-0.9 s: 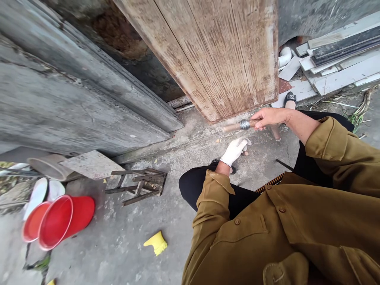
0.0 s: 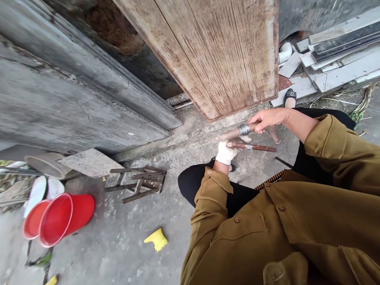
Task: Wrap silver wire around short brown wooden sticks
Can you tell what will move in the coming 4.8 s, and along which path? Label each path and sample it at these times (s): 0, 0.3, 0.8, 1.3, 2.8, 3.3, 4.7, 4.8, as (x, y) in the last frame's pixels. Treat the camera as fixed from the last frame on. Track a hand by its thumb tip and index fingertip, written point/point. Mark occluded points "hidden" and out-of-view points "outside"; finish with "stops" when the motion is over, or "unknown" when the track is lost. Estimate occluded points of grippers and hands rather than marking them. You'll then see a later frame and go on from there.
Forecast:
thick bent wooden stick wound with wire: (251, 127) (246, 129) (242, 123) (245, 123) (239, 128) (245, 110) stops
thin reddish-brown stick with wire: (251, 147) (239, 138) (242, 137) (239, 134) (241, 135) (238, 132) (254, 147) (249, 152)
loose coil of silver wire: (229, 143) (228, 140) (225, 133) (225, 135) (233, 135) (232, 134) (234, 132) (236, 133)
left hand: (235, 129)/(242, 132) (221, 125)/(230, 124) (236, 137)/(229, 127) (235, 136)/(233, 129) (244, 139)/(237, 136) (232, 140)/(236, 127) (238, 129)/(242, 129) (240, 131)/(243, 133)
right hand: (256, 133)/(251, 133) (250, 135)/(244, 134) (248, 127)/(238, 129) (240, 120)/(240, 125) (240, 133)/(239, 135) (245, 115)/(241, 116) (238, 118)/(239, 119) (241, 116)/(243, 118)

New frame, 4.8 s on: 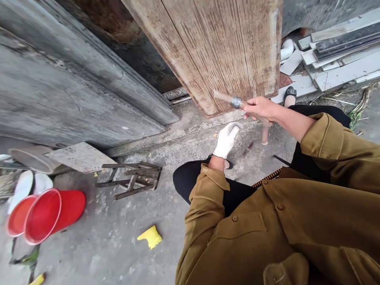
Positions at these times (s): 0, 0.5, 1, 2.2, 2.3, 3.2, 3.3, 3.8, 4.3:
thick bent wooden stick wound with wire: (243, 105) (259, 143) (253, 113) (251, 121) (249, 104) (251, 104) (249, 104) (262, 82) (260, 85)
thin reddish-brown stick with wire: (248, 148) (243, 144) (242, 147) (236, 148) (239, 145) (242, 143) (246, 141) (247, 146) (248, 147)
loose coil of silver wire: (236, 127) (238, 134) (243, 138) (229, 131) (237, 133) (236, 132) (240, 133) (237, 133) (238, 130)
left hand: (239, 126)/(243, 128) (242, 134)/(243, 136) (245, 137)/(246, 141) (236, 130)/(237, 133) (242, 134)/(242, 137) (242, 131)/(242, 136) (244, 133)/(245, 137) (235, 124)/(244, 126) (241, 130)/(244, 129)
right hand: (241, 110)/(244, 112) (265, 140)/(262, 140) (256, 120)/(256, 117) (252, 127)/(254, 127) (247, 112)/(250, 114) (248, 112)/(255, 113) (245, 108)/(253, 109) (263, 83)/(262, 89) (253, 86)/(259, 90)

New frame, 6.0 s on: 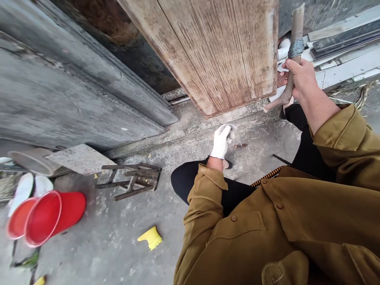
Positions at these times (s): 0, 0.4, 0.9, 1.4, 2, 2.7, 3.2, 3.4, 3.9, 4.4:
thick bent wooden stick wound with wire: (294, 62) (268, 79) (240, 110) (260, 135) (247, 106) (248, 100) (255, 134) (248, 111) (247, 101) (242, 114)
thin reddish-brown stick with wire: (240, 146) (237, 147) hidden hidden (250, 140) (245, 143) (241, 145) (241, 145) (238, 148) (242, 147)
loose coil of silver wire: (229, 131) (232, 133) (229, 126) (238, 137) (240, 133) (239, 131) (238, 133) (236, 129) (236, 130) (239, 130)
left hand: (232, 127)/(235, 130) (235, 135)/(236, 134) (232, 122)/(237, 122) (243, 138)/(245, 141) (245, 132)/(247, 136) (240, 134)/(242, 131) (241, 131)/(243, 134) (240, 127)/(243, 130) (237, 127)/(241, 128) (243, 128)/(246, 130)
right hand: (282, 61)/(274, 69) (261, 84)/(264, 84) (236, 116)/(239, 116) (265, 137)/(264, 135) (245, 112)/(250, 111) (240, 99)/(249, 104) (261, 137)/(258, 138) (247, 119)/(247, 118) (240, 110)/(245, 106) (236, 124)/(236, 116)

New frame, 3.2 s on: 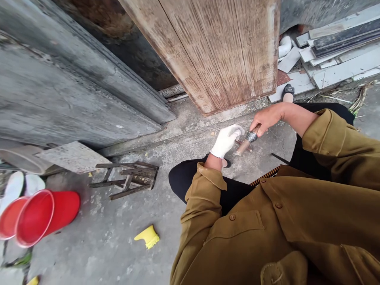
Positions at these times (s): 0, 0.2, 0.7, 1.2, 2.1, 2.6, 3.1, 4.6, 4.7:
thick bent wooden stick wound with wire: (255, 133) (249, 109) (248, 99) (242, 112) (243, 113) (242, 111) (241, 114) (239, 119) (239, 119)
thin reddish-brown stick with wire: (240, 144) (241, 143) (238, 147) (242, 145) (240, 147) (239, 148) (239, 145) (235, 151) (235, 150)
loose coil of silver wire: (238, 131) (235, 128) (235, 129) (239, 128) (238, 130) (235, 130) (232, 129) stops
left hand: (241, 130)/(243, 132) (240, 126)/(242, 129) (237, 125)/(241, 126) (244, 127)/(245, 129) (243, 131)/(244, 130) (240, 127)/(241, 128) (236, 128)/(236, 127) stops
right hand: (261, 136)/(259, 137) (248, 117)/(247, 117) (241, 108)/(245, 104) (236, 123)/(235, 114) (241, 125)/(238, 117) (238, 124)/(237, 114) (238, 127)/(239, 118) (240, 124)/(235, 116) (240, 123)/(236, 116)

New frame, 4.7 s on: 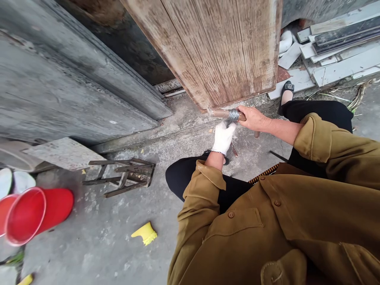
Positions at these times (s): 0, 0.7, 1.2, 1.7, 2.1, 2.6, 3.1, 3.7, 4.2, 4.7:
thick bent wooden stick wound with wire: (239, 116) (246, 105) (260, 85) (264, 126) (259, 109) (247, 113) (255, 106) (261, 138) (249, 105) (253, 118)
thin reddish-brown stick with wire: (234, 148) (237, 146) (233, 146) (237, 137) (231, 148) (240, 142) (230, 138) (241, 145) (241, 158) (236, 156)
loose coil of silver wire: (230, 124) (234, 130) (232, 126) (233, 129) (226, 126) (238, 130) (232, 126) (236, 135) (244, 143) (228, 139)
left hand: (235, 123)/(236, 125) (239, 130)/(239, 135) (233, 125)/(237, 123) (236, 128)/(238, 130) (233, 124)/(235, 125) (243, 130)/(244, 133) (239, 123)/(240, 128) (241, 135)/(241, 139) (247, 144)/(248, 147) (234, 140)/(236, 142)
right hand: (239, 120)/(235, 112) (239, 107)/(244, 107) (254, 85)/(258, 87) (268, 129)/(264, 130) (261, 118)/(251, 117) (249, 120)/(250, 120) (256, 113)/(255, 117) (266, 140)/(262, 140) (247, 111)/(247, 111) (255, 128)/(250, 130)

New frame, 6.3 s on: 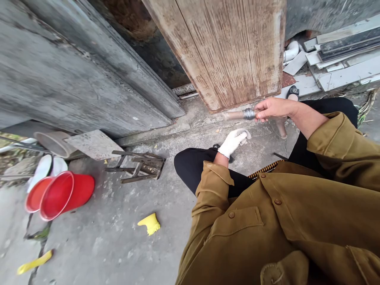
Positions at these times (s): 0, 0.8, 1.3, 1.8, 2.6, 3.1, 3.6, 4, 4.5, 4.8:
thick bent wooden stick wound with wire: (255, 114) (255, 103) (256, 130) (258, 106) (257, 104) (261, 143) (256, 106) (259, 142) (263, 92) (258, 123)
thin reddish-brown stick with wire: hidden hidden hidden hidden hidden (240, 156) (241, 148) stops
left hand: (249, 133)/(250, 138) (249, 132)/(249, 136) (242, 134)/(242, 137) (253, 137)/(252, 142) (248, 133)/(248, 138) (250, 138)/(249, 141) (251, 134)/(251, 139) (249, 138)/(248, 141) (250, 134)/(250, 139) (246, 133)/(246, 137)
right hand: (255, 120)/(254, 122) (254, 108)/(252, 112) (259, 134)/(260, 133) (255, 111)/(258, 113) (253, 109)/(255, 112) (266, 148)/(265, 147) (254, 110)/(255, 112) (264, 146)/(265, 144) (257, 92)/(259, 98) (260, 128)/(262, 126)

